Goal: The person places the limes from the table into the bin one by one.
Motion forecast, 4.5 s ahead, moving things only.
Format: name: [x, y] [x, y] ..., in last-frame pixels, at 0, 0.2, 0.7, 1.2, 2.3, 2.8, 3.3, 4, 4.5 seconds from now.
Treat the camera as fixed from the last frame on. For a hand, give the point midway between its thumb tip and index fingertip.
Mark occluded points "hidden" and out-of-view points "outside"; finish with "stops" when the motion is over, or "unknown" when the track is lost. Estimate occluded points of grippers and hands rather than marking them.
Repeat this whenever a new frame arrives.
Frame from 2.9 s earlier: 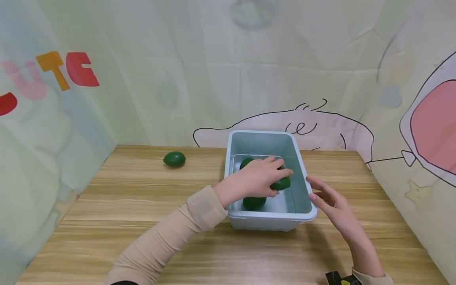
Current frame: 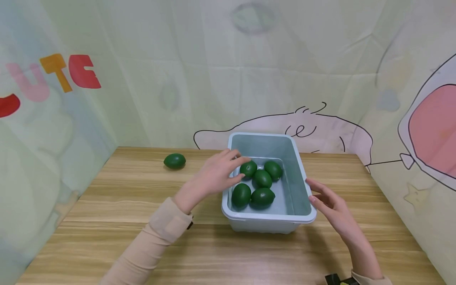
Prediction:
left hand: [239, 168] [237, 167] [231, 164] [226, 161] [216, 156] [211, 154] [208, 154] [201, 154] [192, 155]

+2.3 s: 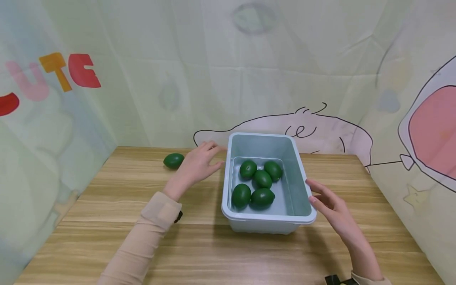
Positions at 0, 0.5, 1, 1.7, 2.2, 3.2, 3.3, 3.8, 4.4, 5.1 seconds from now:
left hand: [216, 156] [212, 154] [208, 154] [201, 154] [192, 155] [178, 157] [177, 157] [173, 158] stops

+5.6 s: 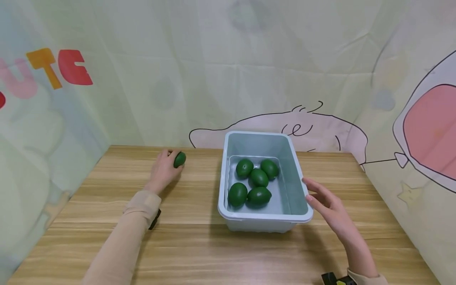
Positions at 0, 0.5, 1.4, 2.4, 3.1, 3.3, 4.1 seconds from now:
green lime: [177, 159] [183, 155] [192, 150] [201, 150] [212, 153] [215, 153] [232, 154]
left hand: [174, 158] [181, 154] [190, 149] [198, 150] [210, 153] [213, 153] [230, 155]

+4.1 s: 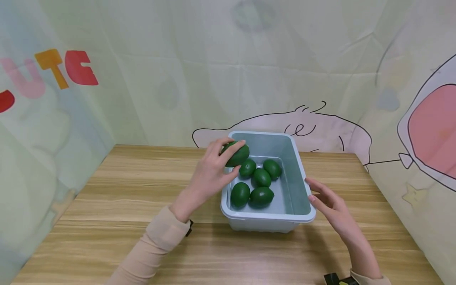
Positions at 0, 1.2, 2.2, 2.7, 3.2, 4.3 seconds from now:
green lime: [235, 154] [265, 162] [284, 178] [285, 185] [275, 211] [275, 211]
left hand: [233, 155] [263, 165] [279, 181] [280, 187] [278, 187] unknown

